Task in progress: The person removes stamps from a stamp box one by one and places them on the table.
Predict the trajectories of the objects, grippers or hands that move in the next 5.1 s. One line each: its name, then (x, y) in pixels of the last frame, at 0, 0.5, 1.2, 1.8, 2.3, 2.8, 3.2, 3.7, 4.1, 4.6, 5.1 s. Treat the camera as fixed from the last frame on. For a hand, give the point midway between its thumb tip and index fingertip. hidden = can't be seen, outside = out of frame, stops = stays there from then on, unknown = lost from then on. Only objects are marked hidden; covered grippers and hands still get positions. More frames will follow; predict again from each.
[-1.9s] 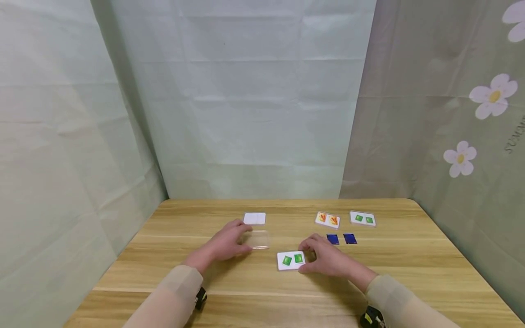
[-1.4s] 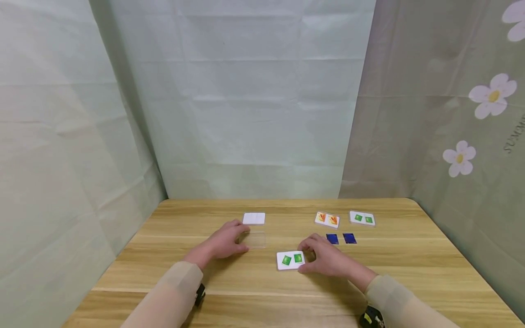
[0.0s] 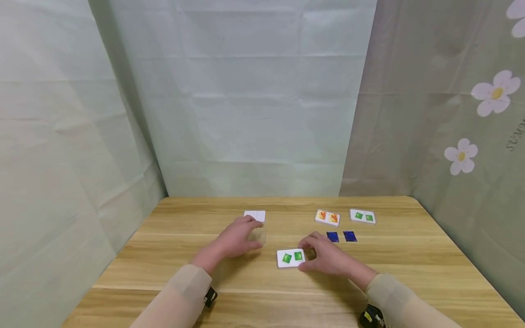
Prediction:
green stamp: (299, 256) (299, 256) (299, 256) (299, 256) (299, 256) (298, 255) (299, 253) (299, 251) (300, 249) (315, 246) (331, 248)
left hand: (254, 236) (273, 248) (276, 256) stops
right hand: (290, 261) (289, 260) (290, 261) (289, 261) (290, 259) (290, 256) (290, 254) (291, 251) (295, 248) (308, 245) (323, 246)

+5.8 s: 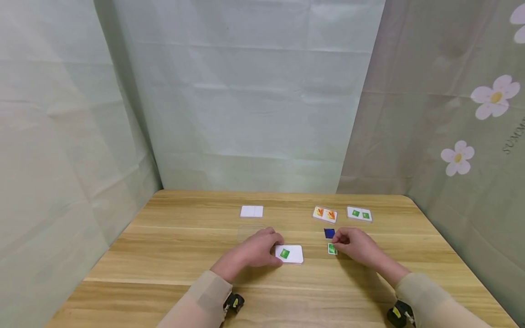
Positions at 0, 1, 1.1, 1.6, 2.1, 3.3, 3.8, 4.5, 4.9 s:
green stamp: (285, 253) (285, 253) (285, 253) (285, 253) (285, 253) (285, 254) (288, 251) (291, 245) (313, 240)
right hand: (325, 247) (323, 247) (323, 247) (309, 241) (290, 245) (279, 252) (280, 250) (284, 244) (302, 237)

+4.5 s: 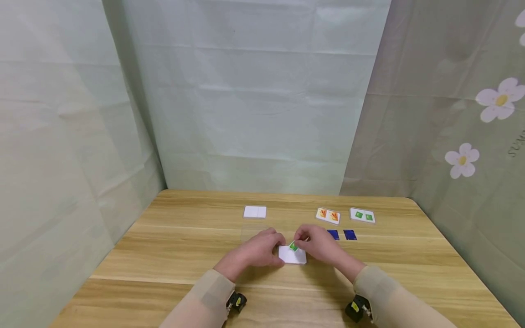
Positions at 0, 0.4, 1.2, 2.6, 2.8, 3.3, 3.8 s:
green stamp: (294, 246) (316, 241) (348, 245) (352, 249) stops
right hand: (287, 244) (305, 237) (337, 240) (342, 246) (342, 247) (342, 246) (329, 239)

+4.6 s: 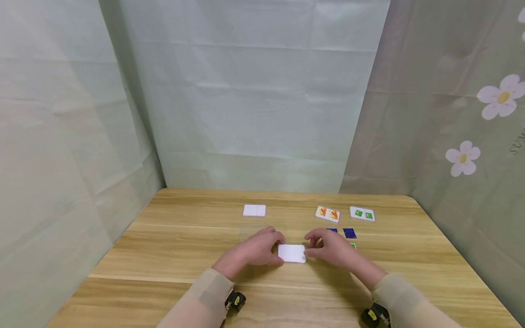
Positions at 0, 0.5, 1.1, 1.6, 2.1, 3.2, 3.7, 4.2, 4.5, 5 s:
clear plastic box lid: (253, 231) (253, 231) (253, 231) (253, 231) (253, 231) (254, 232) (254, 232) (258, 233) (266, 236) (282, 244)

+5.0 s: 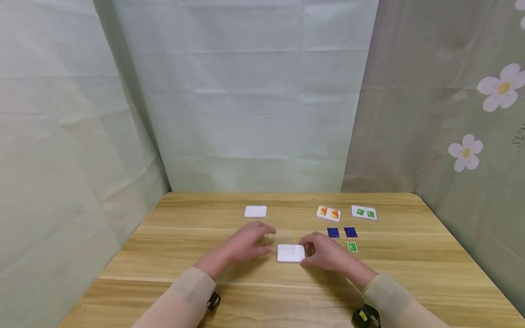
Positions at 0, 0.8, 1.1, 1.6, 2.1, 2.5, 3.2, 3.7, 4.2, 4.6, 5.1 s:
clear plastic box lid: (281, 244) (290, 249) (291, 249) (291, 250) (291, 251) (291, 251) (291, 251) (290, 250) (291, 250) (289, 245) (287, 231)
white stamp box base: (291, 253) (291, 253) (291, 253) (291, 253) (291, 253) (291, 253) (291, 254) (290, 253) (291, 253) (289, 246) (287, 234)
left hand: (264, 242) (274, 251) (274, 252) (274, 254) (274, 255) (274, 255) (273, 257) (273, 269) (274, 276) (273, 270) (273, 253)
right hand: (291, 258) (290, 255) (290, 257) (291, 256) (291, 258) (291, 257) (293, 259) (293, 274) (293, 278) (291, 270) (287, 253)

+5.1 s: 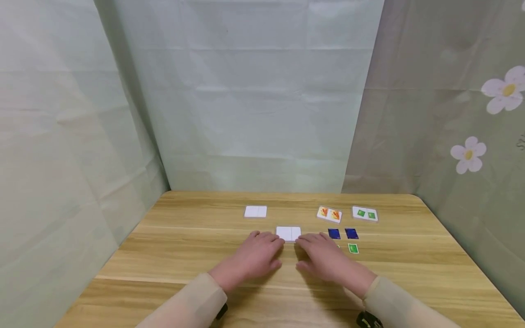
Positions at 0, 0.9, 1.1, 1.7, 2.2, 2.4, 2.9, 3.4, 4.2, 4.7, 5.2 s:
clear plastic box lid: (288, 232) (283, 214) (282, 212) stops
white stamp box base: (288, 235) (283, 216) (282, 214) stops
left hand: (274, 254) (269, 232) (269, 228) (269, 226) (272, 225) (278, 224) (291, 225) (304, 226) (315, 223) stops
right hand: (288, 254) (281, 232) (279, 229) (281, 227) (292, 227) (299, 227) (316, 227) (328, 228) (329, 228) (326, 230) (323, 231)

